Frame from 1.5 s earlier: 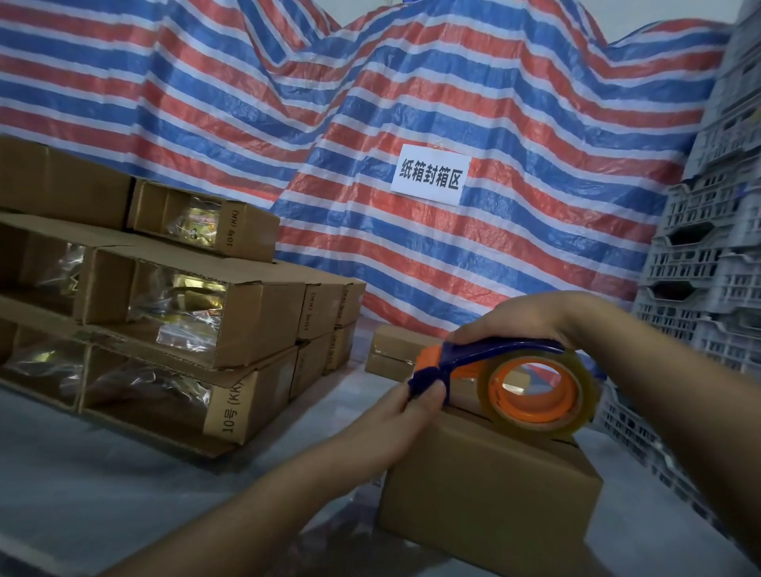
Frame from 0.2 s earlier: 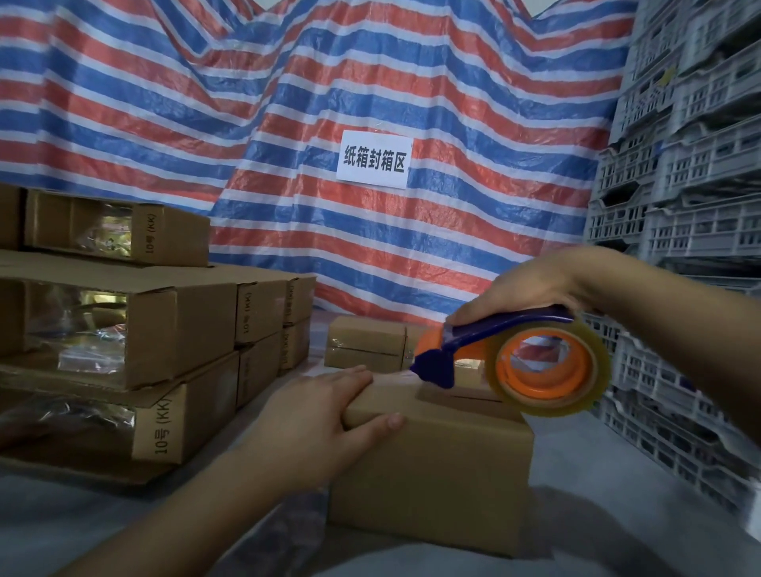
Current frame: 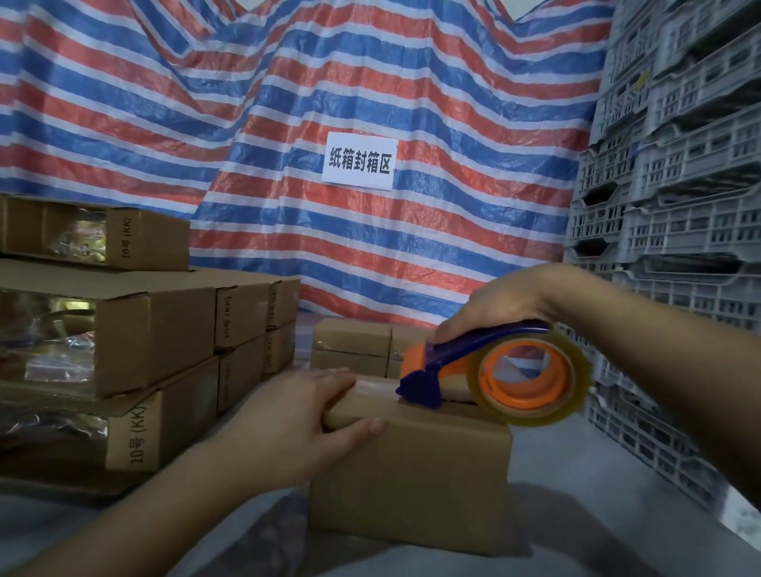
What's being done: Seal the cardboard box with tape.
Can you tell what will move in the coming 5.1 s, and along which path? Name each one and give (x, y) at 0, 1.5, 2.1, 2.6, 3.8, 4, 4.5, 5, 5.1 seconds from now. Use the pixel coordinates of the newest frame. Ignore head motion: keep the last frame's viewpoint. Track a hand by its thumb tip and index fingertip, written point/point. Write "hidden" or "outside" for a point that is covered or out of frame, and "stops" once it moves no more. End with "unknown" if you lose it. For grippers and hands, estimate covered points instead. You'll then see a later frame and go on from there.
blue and orange tape dispenser: (496, 369) (578, 388) (576, 410) (616, 415) (633, 506) stops
left hand: (385, 422)/(369, 382) (469, 450)/(439, 384) (517, 459)/(490, 382) (516, 459)/(509, 389) (512, 452)/(504, 390) (514, 451)/(504, 392) (518, 433)/(499, 353) (357, 420)/(359, 381) (360, 424)/(358, 385)
right hand: (428, 339)/(460, 356) (506, 345)/(536, 376) (514, 358)/(548, 395) (537, 391)/(584, 401) (545, 318)/(523, 332) (486, 315)/(472, 317) (494, 378)/(459, 391) (463, 444)/(481, 378) (466, 440)/(479, 379)

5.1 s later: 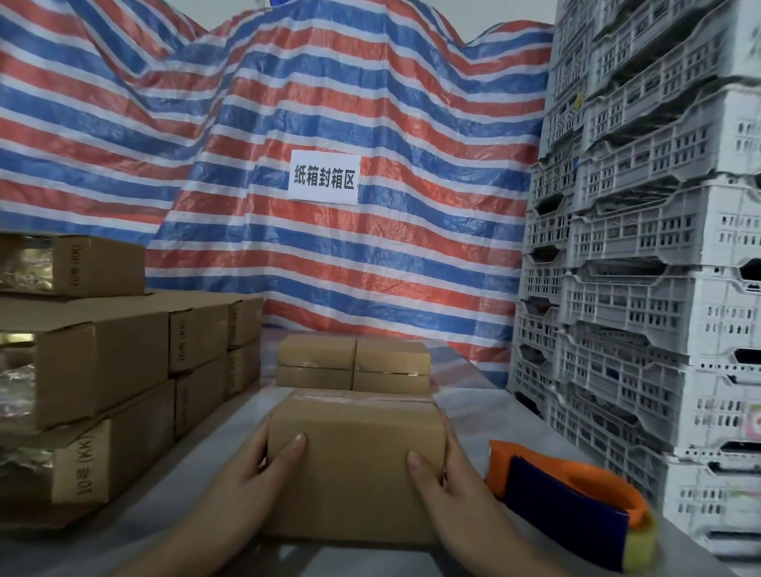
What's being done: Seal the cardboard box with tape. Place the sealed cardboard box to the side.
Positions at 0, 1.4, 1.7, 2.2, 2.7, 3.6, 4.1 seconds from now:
small brown cardboard box: (356, 468) (488, 377) (474, 369) stops
left hand: (306, 437)/(307, 400) (467, 348)/(449, 356) (454, 345)/(443, 346) (431, 343)/(425, 340) (398, 278)/(393, 284) (12, 209)/(31, 214) (2, 248)/outside
right hand: (404, 445)/(422, 387) (507, 366)/(499, 372) (494, 351)/(491, 362) (506, 335)/(507, 351) (474, 281)/(478, 297) (113, 209)/(131, 222) (33, 231)/(95, 203)

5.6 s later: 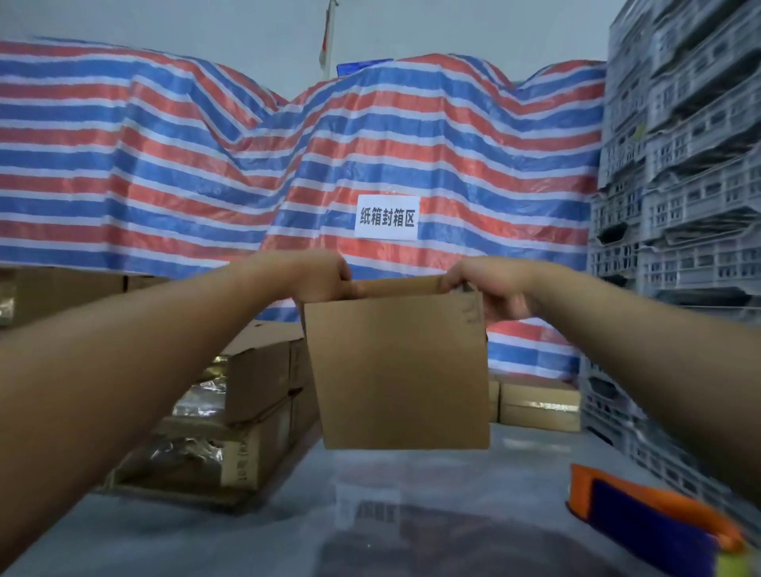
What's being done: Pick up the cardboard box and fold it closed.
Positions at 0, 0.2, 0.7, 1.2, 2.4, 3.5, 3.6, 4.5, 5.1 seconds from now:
small brown cardboard box: (398, 366) (424, 436) (441, 471) (446, 472) (448, 467) stops
left hand: (367, 288)/(342, 306) (398, 345)/(376, 362) (414, 361)/(399, 382) (369, 387)/(381, 400) (395, 387)/(418, 406) unknown
right hand: (442, 295)/(442, 303) (468, 363)/(469, 366) (477, 392)/(472, 400) (516, 385)/(488, 407) (518, 400)/(478, 429) unknown

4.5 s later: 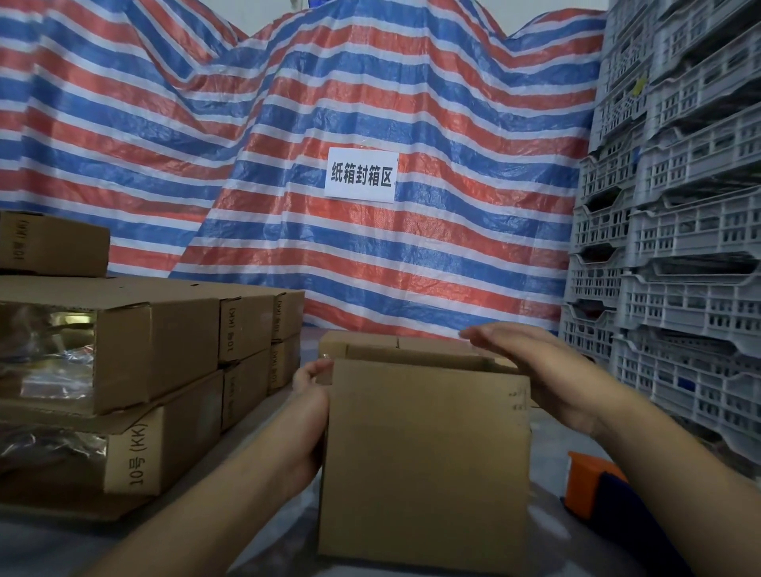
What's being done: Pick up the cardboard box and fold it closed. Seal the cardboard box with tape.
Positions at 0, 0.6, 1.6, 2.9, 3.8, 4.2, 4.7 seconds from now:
blue and orange tape dispenser: (630, 512) (630, 512) (630, 512) (630, 512) (630, 512) (630, 512) (684, 538)
small brown cardboard box: (426, 458) (425, 462) (425, 465) (424, 481) stops
left hand: (366, 387)/(346, 360) (366, 377)/(375, 357) (366, 358)/(377, 380) (361, 382)/(372, 396) (495, 441)/(464, 396) (494, 444)/(461, 399) (493, 445)/(458, 401)
right hand: (479, 330)/(454, 340) (490, 387)/(472, 404) (480, 399)/(456, 409) (479, 403)/(464, 397) (474, 398)/(469, 396) (572, 443)/(614, 452) (589, 470)/(643, 508)

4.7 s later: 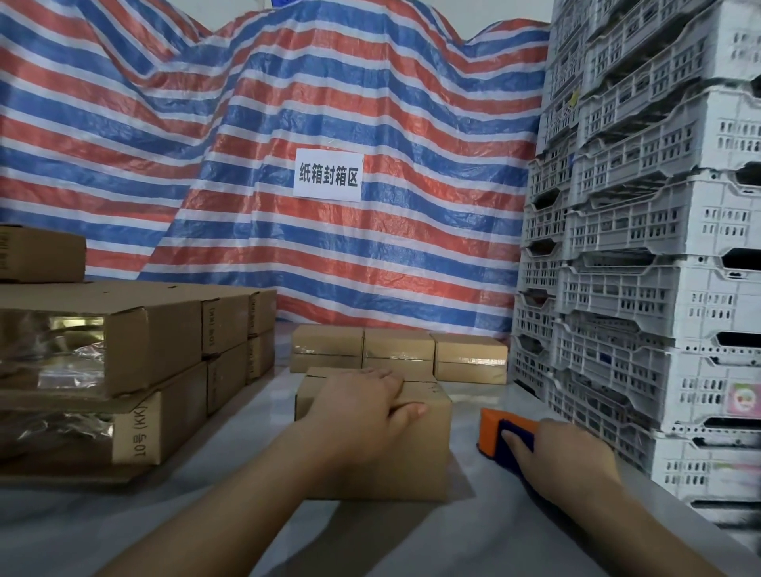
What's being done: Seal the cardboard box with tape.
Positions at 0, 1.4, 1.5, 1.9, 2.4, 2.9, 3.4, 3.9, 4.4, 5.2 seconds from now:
blue and orange tape dispenser: (541, 452) (377, 324) (374, 324) (380, 331) (375, 336) (363, 341) (364, 347) (362, 348) (364, 347) (455, 349)
left hand: (423, 403)/(403, 375) (328, 305)/(343, 329) (332, 307)/(344, 328) (338, 339)/(340, 331) (320, 353)/(314, 338) (283, 366)/(290, 376) (296, 383)/(297, 394) (309, 388)/(296, 417) (313, 357)/(319, 367) (320, 365)/(316, 355)
right hand: (504, 422)/(540, 446) (375, 281)/(376, 312) (370, 282)/(375, 310) (369, 287)/(384, 323) (358, 295)/(374, 322) (340, 310)/(358, 331) (340, 312)/(361, 334) (341, 313)/(355, 332) (341, 314)/(358, 333) (414, 330)/(421, 340)

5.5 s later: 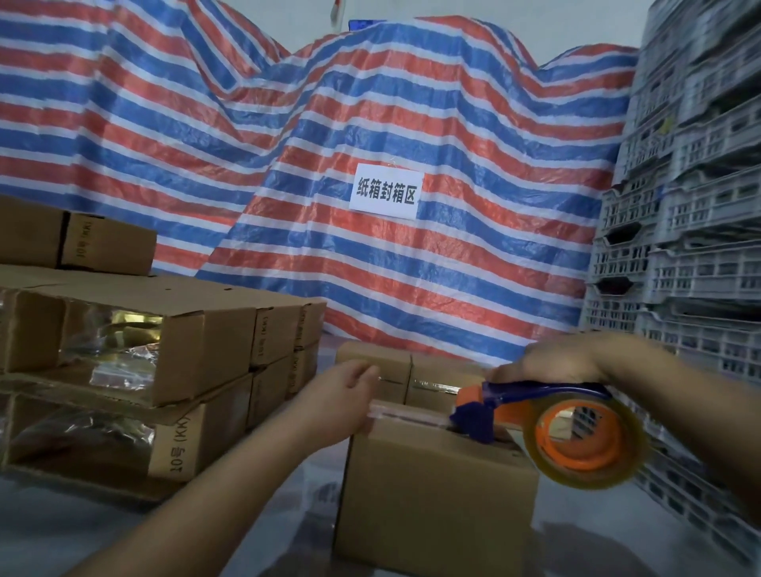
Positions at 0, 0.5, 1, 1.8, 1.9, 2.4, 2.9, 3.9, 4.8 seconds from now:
blue and orange tape dispenser: (551, 426) (565, 423) (609, 462) (643, 481) (674, 526) (693, 544) (709, 574) stops
small brown cardboard box: (436, 490) (433, 496) (435, 497) (432, 494) (430, 492) (430, 492) (429, 493) (438, 494) (432, 441)
left hand: (384, 367)/(392, 371) (475, 469)/(448, 413) (518, 483)/(482, 411) (563, 491)/(537, 430) (560, 492)/(536, 427) (561, 490)/(535, 431) (559, 490)/(532, 435) (404, 402)/(386, 349) (385, 385)/(387, 394)
right hand: (482, 366)/(524, 398) (504, 361)/(540, 398) (542, 391)/(559, 427) (566, 445)/(604, 450) (589, 476)/(623, 461) (629, 486)/(700, 532) (612, 382)/(585, 391) (537, 431)/(519, 409) (489, 394)/(474, 420)

